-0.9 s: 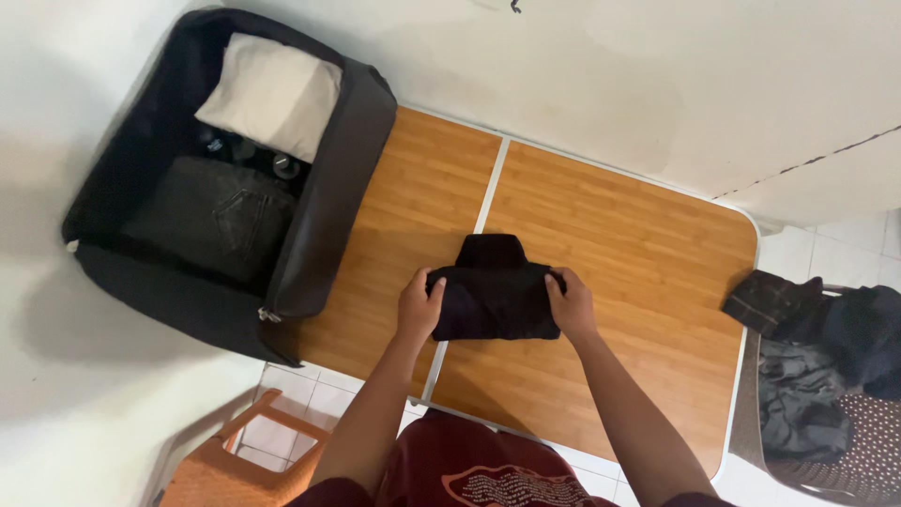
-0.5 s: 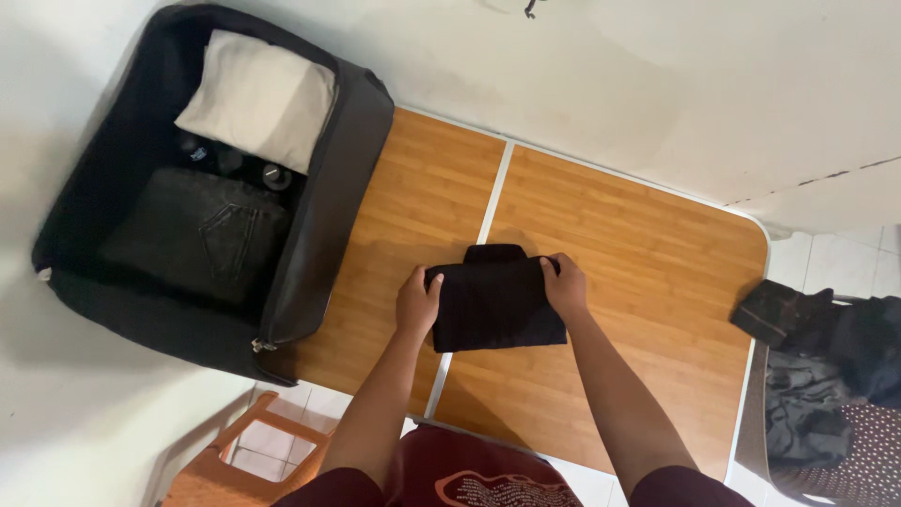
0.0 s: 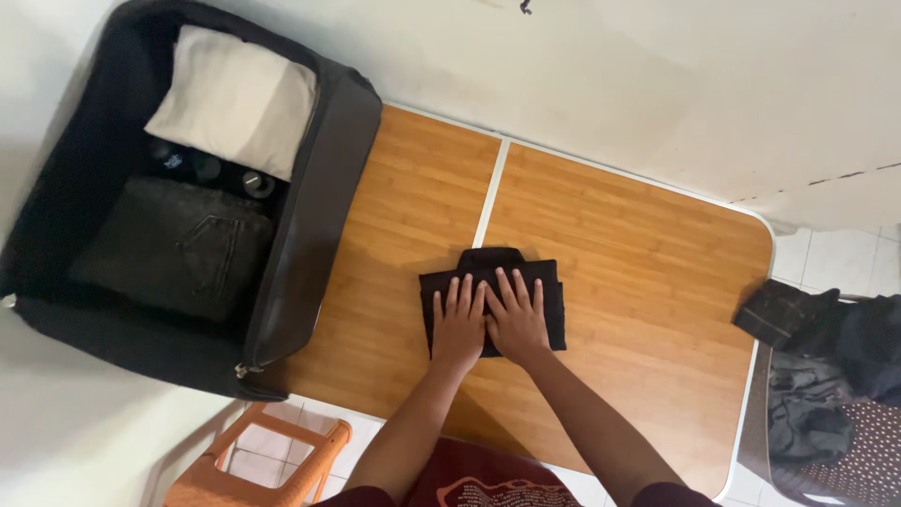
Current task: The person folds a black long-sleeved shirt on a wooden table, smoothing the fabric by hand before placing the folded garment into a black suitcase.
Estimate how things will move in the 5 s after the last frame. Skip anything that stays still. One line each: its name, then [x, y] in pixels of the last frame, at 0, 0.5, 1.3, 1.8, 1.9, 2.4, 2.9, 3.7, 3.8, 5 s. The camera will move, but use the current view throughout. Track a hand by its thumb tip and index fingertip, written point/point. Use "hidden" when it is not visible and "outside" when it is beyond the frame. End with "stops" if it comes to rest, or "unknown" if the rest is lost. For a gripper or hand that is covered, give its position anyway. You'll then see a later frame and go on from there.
folded black shirt: [491, 303] [491, 303] [495, 300] [492, 307] [492, 307] [493, 315] [484, 387] [362, 447] [315, 452] [127, 262]
left hand: [485, 314]/[481, 282] [484, 316]/[479, 281] [486, 312]/[481, 276] [438, 321]/[408, 311] [441, 320]/[413, 316] [453, 324]/[446, 314] [428, 399]/[426, 360] [302, 465]/[305, 419] [238, 470]/[248, 422] [20, 252]/[46, 225]
right hand: [487, 317]/[485, 284] [490, 315]/[499, 275] [523, 292]/[544, 265] [559, 309]/[586, 310] [551, 309]/[580, 314] [541, 328]/[539, 320] [549, 399]/[535, 359] [403, 444]/[410, 389] [363, 448]/[371, 392] [191, 263]/[210, 234]

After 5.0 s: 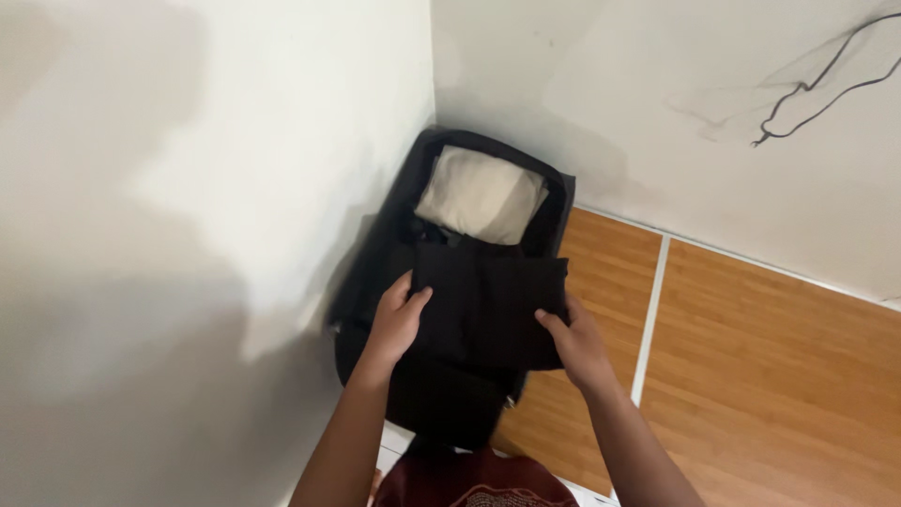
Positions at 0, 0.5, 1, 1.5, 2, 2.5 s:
folded black shirt: [487, 306] [486, 198] [495, 199] [490, 208] stops
left hand: [430, 289]/[436, 274] [436, 172]/[432, 154] [471, 184]/[474, 165] [486, 196]/[484, 169] stops
right hand: [541, 312]/[538, 294] [531, 208]/[541, 198] [522, 202]/[542, 183] [492, 207]/[511, 181] [489, 209]/[512, 182] [511, 206]/[542, 194]

